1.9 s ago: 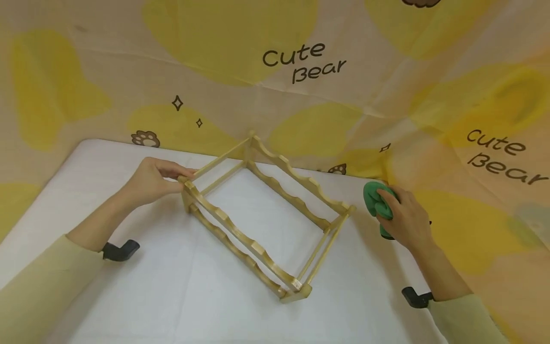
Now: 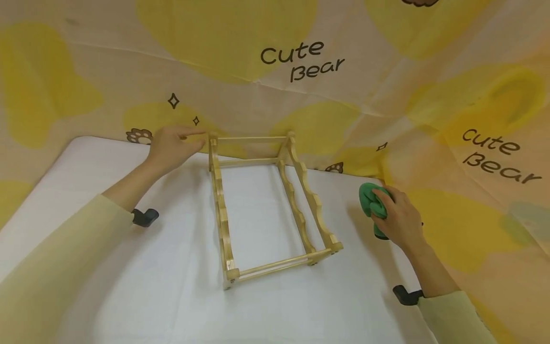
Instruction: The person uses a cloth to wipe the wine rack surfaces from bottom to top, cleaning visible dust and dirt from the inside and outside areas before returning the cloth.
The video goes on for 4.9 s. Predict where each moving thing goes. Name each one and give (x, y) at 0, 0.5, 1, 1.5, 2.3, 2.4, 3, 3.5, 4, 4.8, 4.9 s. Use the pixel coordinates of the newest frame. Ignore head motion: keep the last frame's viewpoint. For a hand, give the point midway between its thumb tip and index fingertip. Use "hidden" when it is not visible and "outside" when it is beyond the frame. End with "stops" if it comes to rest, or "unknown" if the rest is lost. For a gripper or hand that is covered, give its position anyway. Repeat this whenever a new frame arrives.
wooden wine rack: (268, 208) (269, 209) (269, 209) (269, 209) (264, 202) (264, 202) (259, 199) stops
green cleaning cloth: (376, 204) (378, 205) (375, 206) (374, 207) (372, 209) (371, 210) (363, 232) (345, 261) (314, 283) (293, 282) (292, 282)
left hand: (201, 136) (212, 186) (233, 263) (235, 277) (215, 262) (215, 261) (205, 252) (202, 249) stops
right hand: (372, 204) (376, 205) (373, 205) (372, 206) (370, 208) (369, 209) (363, 237) (344, 272) (312, 298) (286, 288) (285, 287)

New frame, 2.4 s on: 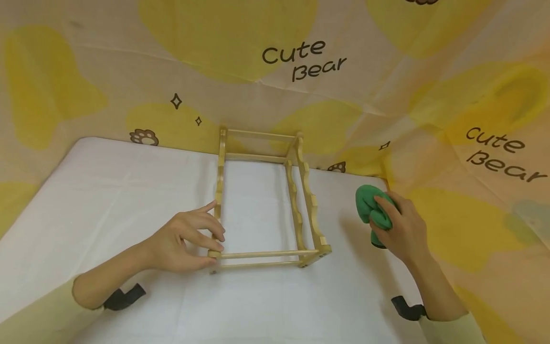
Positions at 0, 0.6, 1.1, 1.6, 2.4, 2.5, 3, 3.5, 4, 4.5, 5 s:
green cleaning cloth: (374, 209) (365, 231) (347, 259) (315, 281) (295, 281) (294, 281) (279, 279) (254, 277) (230, 274) (226, 274) (253, 278)
left hand: (217, 259) (208, 251) (205, 247) stops
right hand: (372, 208) (365, 236) (346, 271) (314, 297) (288, 287) (287, 286) (274, 284) (247, 281) (222, 278) (219, 277) (247, 282)

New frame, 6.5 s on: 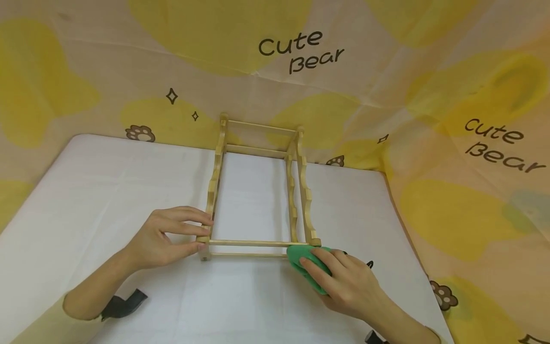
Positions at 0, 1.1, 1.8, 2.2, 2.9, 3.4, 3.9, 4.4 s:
green cleaning cloth: (309, 266) (249, 262) (235, 262) (260, 262) (295, 264) (310, 265) (329, 264) (344, 260)
right hand: (304, 270) (241, 263) (229, 262) (254, 264) (289, 267) (306, 267) (326, 265) (343, 259)

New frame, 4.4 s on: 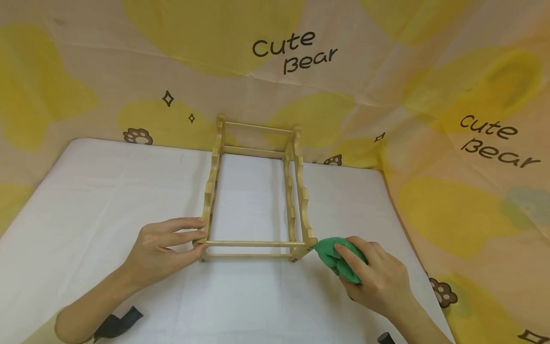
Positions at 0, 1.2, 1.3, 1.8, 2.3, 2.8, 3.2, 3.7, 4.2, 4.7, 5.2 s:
wooden wine rack: (256, 192) (258, 210) (259, 210) (259, 204) (256, 199) (250, 192) (250, 189) (250, 189) (250, 188) (254, 184) (257, 181)
green cleaning cloth: (340, 258) (355, 241) (356, 240) (358, 235) (362, 234) (361, 233) (356, 230) (353, 231) (349, 235) (339, 238) (329, 240)
left hand: (200, 242) (184, 217) (183, 212) (182, 189) (182, 169) (175, 144) (174, 147) (176, 205) (186, 231) (186, 220) (189, 210)
right hand: (338, 257) (352, 237) (353, 236) (355, 230) (358, 230) (358, 227) (353, 225) (351, 226) (346, 230) (336, 233) (324, 238)

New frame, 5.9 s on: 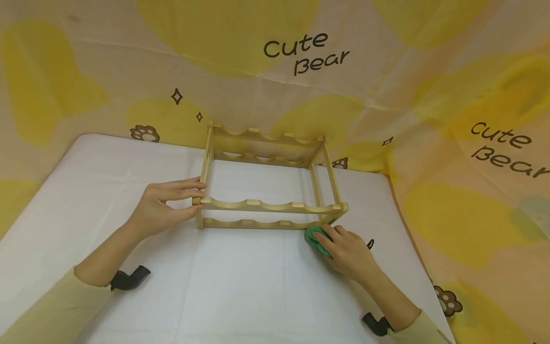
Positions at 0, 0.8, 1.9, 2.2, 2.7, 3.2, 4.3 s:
green cleaning cloth: (320, 240) (296, 236) (253, 236) (237, 236) (231, 229) (244, 231) (304, 239)
right hand: (316, 243) (292, 238) (247, 238) (228, 237) (214, 232) (232, 235) (302, 240)

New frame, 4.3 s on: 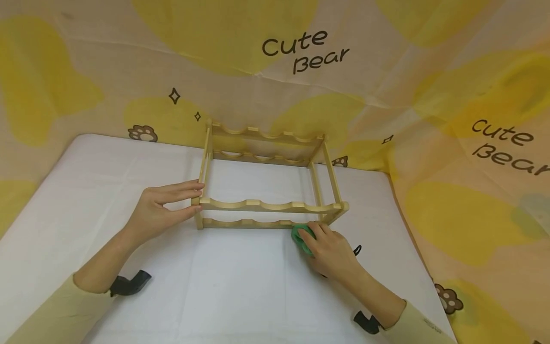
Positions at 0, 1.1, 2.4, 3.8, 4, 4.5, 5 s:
green cleaning cloth: (304, 239) (341, 231) (313, 224) (247, 215) (244, 211) (254, 214) (281, 220)
right hand: (302, 240) (337, 230) (305, 229) (229, 229) (225, 226) (234, 227) (261, 231)

